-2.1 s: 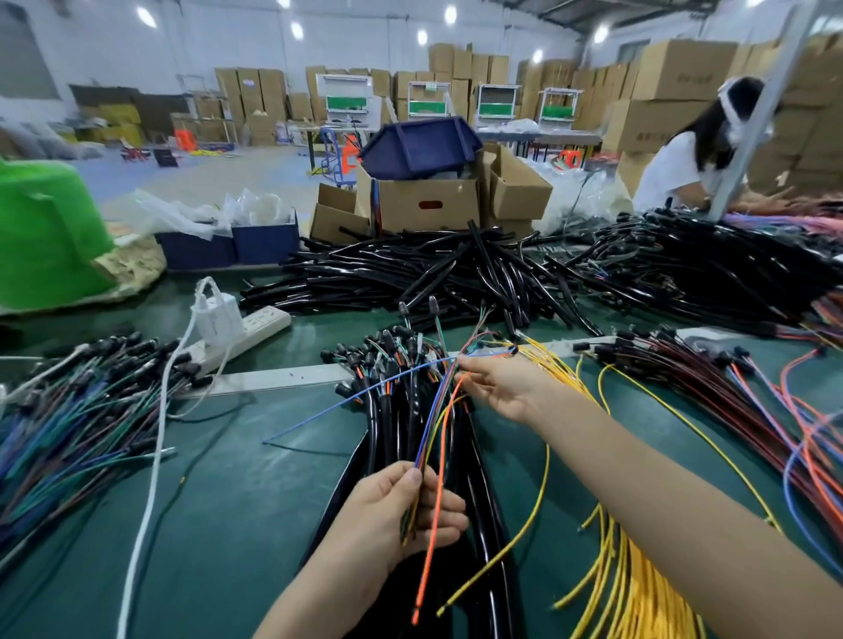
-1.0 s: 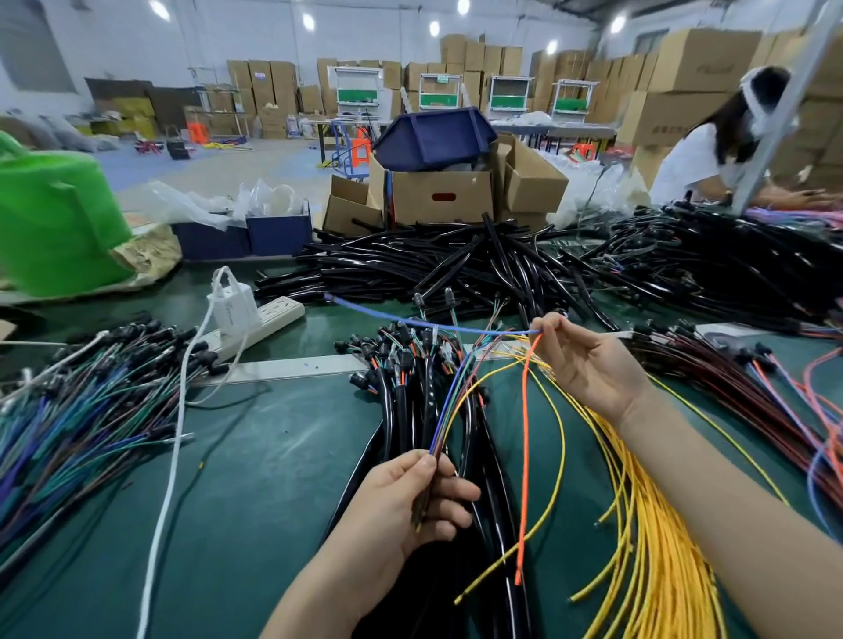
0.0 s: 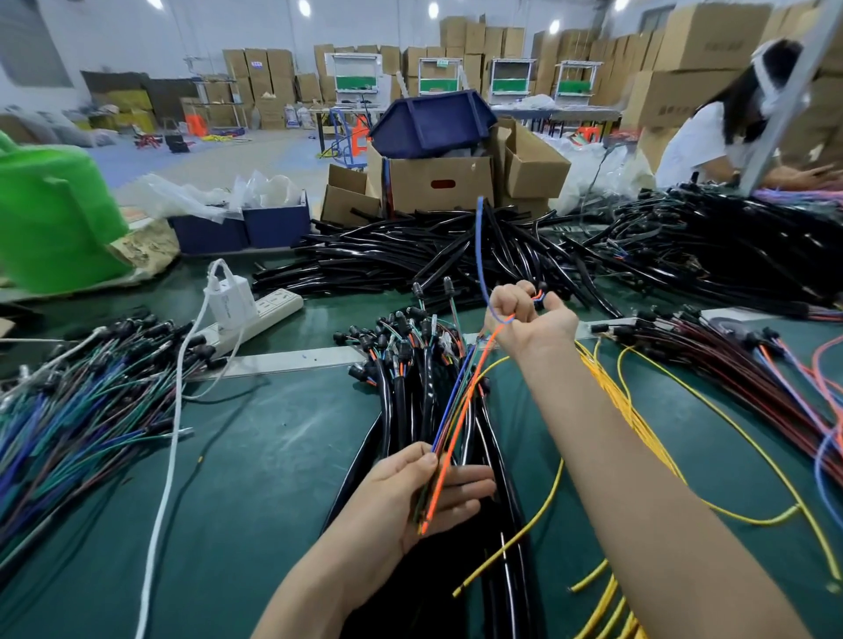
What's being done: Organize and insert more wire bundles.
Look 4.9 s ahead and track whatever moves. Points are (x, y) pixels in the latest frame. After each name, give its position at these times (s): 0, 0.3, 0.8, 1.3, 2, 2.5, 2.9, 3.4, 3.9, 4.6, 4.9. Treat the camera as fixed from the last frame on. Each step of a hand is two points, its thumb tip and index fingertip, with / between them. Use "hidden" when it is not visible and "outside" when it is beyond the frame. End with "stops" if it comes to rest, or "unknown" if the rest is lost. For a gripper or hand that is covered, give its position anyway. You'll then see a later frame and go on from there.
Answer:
multicolored wire bundle: (461, 395) (461, 395) (479, 396) (464, 384) (529, 416) (539, 414) (548, 424) (559, 424) (553, 420) stops
left hand: (442, 453)/(448, 472) (440, 450)/(452, 471) (453, 464)/(483, 470) (430, 445)/(449, 467) (351, 414)/(365, 417) (344, 367)/(391, 360) (421, 397)/(432, 382) (421, 415)/(429, 400) (382, 299)/(384, 305) (406, 295)/(401, 292) (349, 152)/(344, 156)
right hand: (543, 292)/(536, 295) (559, 284)/(519, 301) (550, 269)/(507, 309) (561, 268)/(551, 277) (438, 421)/(421, 404) (456, 407)/(437, 383) (454, 419)/(431, 390) (447, 422)/(431, 399) (435, 419)/(429, 419) (427, 425)/(423, 435) (427, 431)/(421, 433)

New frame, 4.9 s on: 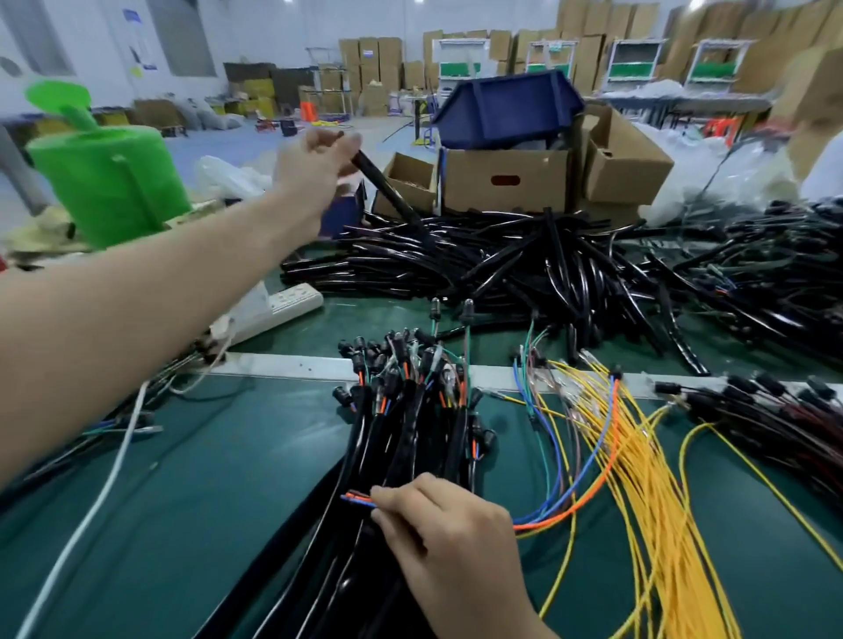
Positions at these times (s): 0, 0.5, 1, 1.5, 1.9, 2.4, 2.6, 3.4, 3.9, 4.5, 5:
multicolored wire bundle: (543, 519) (539, 537) (530, 546) (526, 543) (530, 541) (527, 539) (524, 539) (479, 395) (409, 435) (445, 458) (519, 499)
black plastic sleeve: (402, 208) (61, 586) (101, 598) (108, 532) (68, 592) (47, 607) outside (204, 520) (119, 607) outside outside
left hand: (356, 139)/(350, 144) (326, 494)/(354, 443) (355, 509)/(372, 507) (354, 533)/(382, 508) (372, 533)/(406, 500) (373, 544)/(378, 537) (390, 550)/(384, 551) (352, 456)/(323, 497) (292, 489)/(262, 541) (151, 573)/(185, 551) (288, 546)/(257, 580)
right hand: (373, 504)/(370, 501) (397, 499)/(395, 495) (377, 519)/(354, 500) (375, 528)/(359, 523) (376, 529)/(365, 525) (367, 539)/(367, 541) (382, 551)/(375, 534) (329, 444)/(359, 441) (360, 428)/(400, 444) (450, 469)/(461, 440) (344, 552)/(360, 456)

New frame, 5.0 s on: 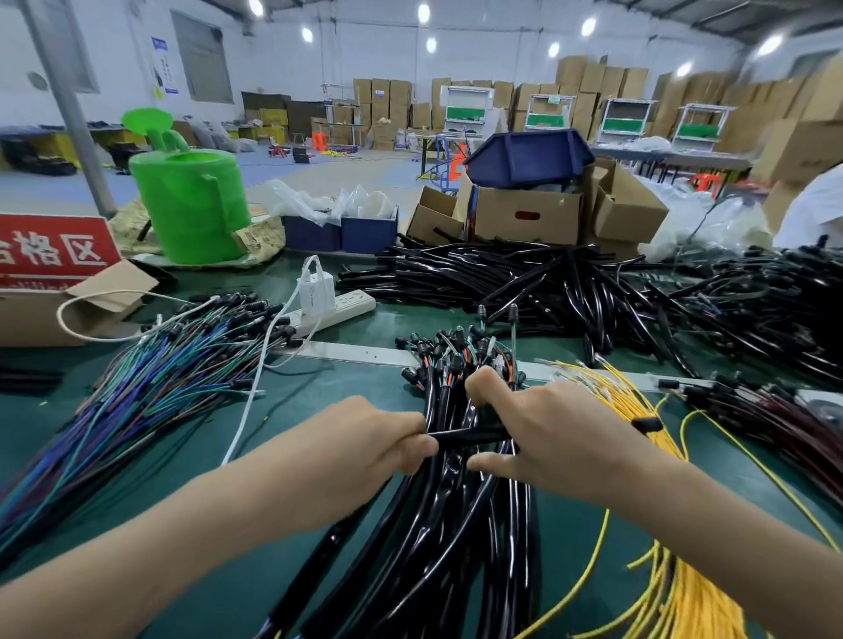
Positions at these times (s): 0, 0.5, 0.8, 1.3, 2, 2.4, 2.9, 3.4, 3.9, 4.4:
multicolored wire bundle: (580, 424) (592, 409) (600, 400) (612, 385) (492, 344) stops
black plastic sleeve: (445, 437) (422, 462) (403, 437) (427, 517) (400, 488) stops
multicolored wire bundle: hidden hidden hidden hidden hidden (127, 414) (41, 277) (145, 313) (91, 327) outside
left hand: (437, 436)/(409, 463) (396, 444)/(398, 461) (257, 483)/(267, 534) (635, 539)/(638, 584) (185, 410)/(156, 361) (145, 423)/(141, 419) (58, 256)/(55, 262) (142, 286)/(145, 302) (84, 323)/(84, 344) outside
right hand: (458, 456)/(475, 388) (477, 469)/(474, 453) (559, 422)/(563, 417) (494, 432)/(538, 431) (441, 419)/(407, 413) (447, 439)/(401, 405) (443, 441)/(400, 416) (440, 445)/(402, 424) (442, 441)/(403, 422) (425, 439)/(401, 422)

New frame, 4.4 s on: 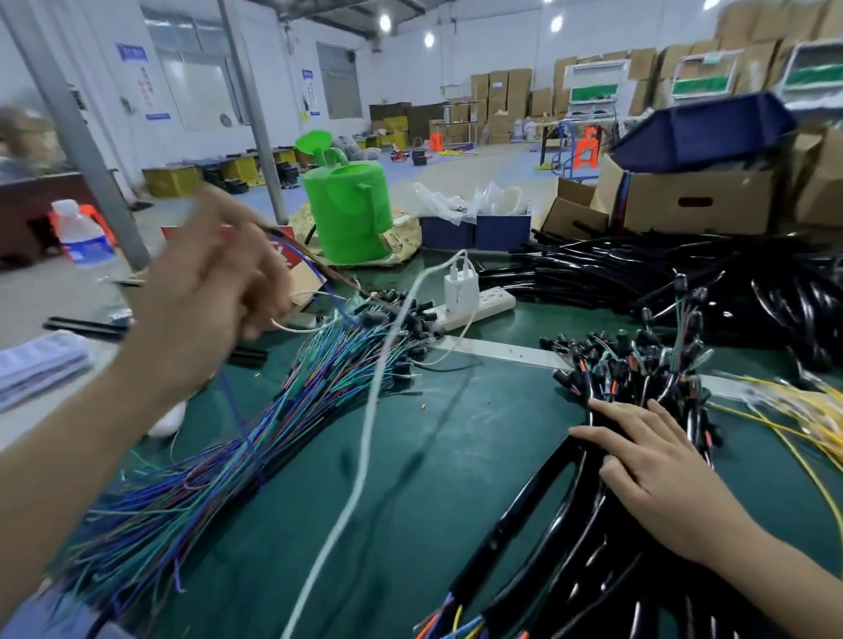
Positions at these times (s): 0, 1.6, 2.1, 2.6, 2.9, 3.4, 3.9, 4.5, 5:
multicolored wire bundle: (270, 237) (548, 389) (686, 397) (699, 401) (690, 408) (695, 410) (677, 397) (680, 411) (685, 412)
yellow wire: hidden hidden hidden hidden outside (726, 387) (696, 373) (693, 408) (697, 409)
right hand: (596, 446)/(562, 425) (547, 210)/(526, 229) (739, 269)/(754, 279) outside (824, 436)/(838, 432) (771, 319)/(754, 328) (719, 310)/(700, 317) outside outside

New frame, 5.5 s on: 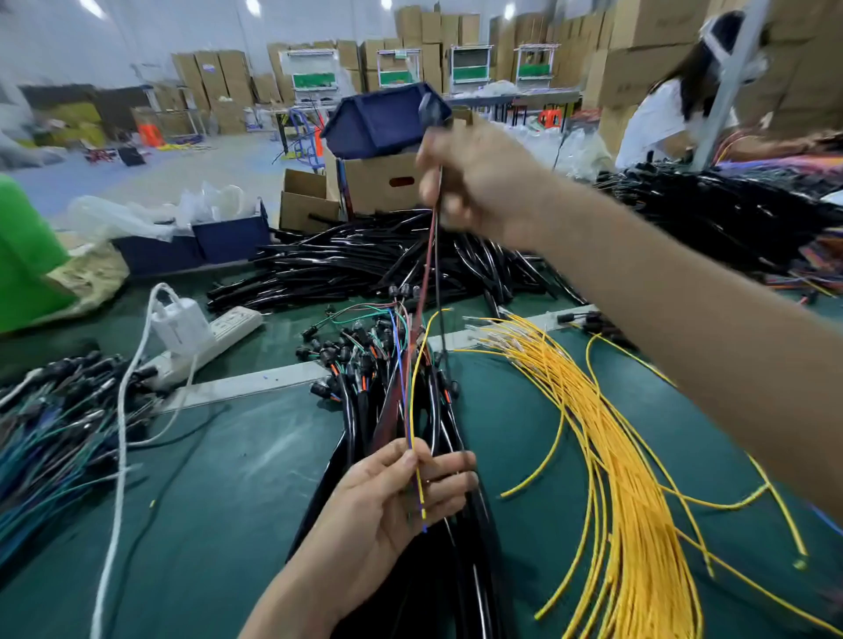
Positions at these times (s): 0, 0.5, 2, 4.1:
multicolored wire bundle: (406, 395) (416, 396) (411, 402) (435, 386)
red and black wire: (431, 270) (433, 350) (422, 391) hidden
left hand: (420, 452)/(435, 457) (427, 460)/(457, 442) (403, 487)/(469, 457) (387, 484)/(399, 504)
right hand: (443, 156)/(447, 174) (428, 238)/(427, 255) (748, 351)/(754, 353) (345, 442)/(358, 441)

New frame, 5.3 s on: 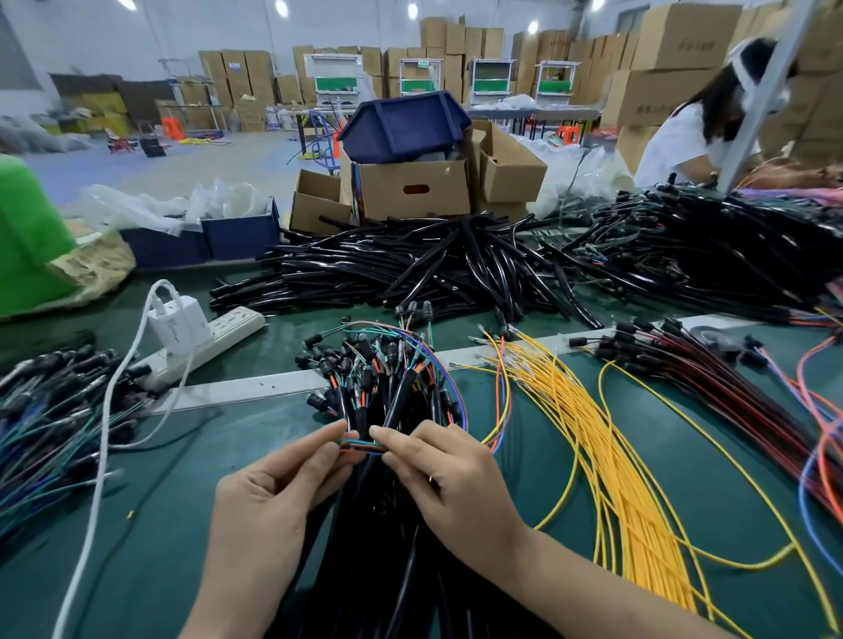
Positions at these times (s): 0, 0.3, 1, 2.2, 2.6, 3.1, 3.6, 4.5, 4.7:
multicolored wire bundle: (461, 424) (461, 424) (454, 435) (468, 454) (467, 458) (471, 459) (472, 455) (476, 454) (491, 449)
black plastic sleeves: hidden hidden hidden hidden hidden (442, 290) (336, 300) (296, 506) (297, 497)
left hand: (337, 449)/(345, 419) (342, 450)/(358, 414) (330, 495)/(361, 443) (402, 272)/(415, 276) (399, 325)/(397, 320) (410, 292)/(407, 286) (338, 266)/(351, 283) (316, 509)/(326, 489) (351, 533)/(359, 488)
right hand: (389, 444)/(373, 417) (392, 442)/(375, 417) (386, 456)/(365, 434) (366, 478)/(359, 481) (367, 474)/(370, 485) (364, 482)/(362, 487) (361, 489)/(355, 487) (371, 479)/(355, 475) (387, 439)/(376, 447)

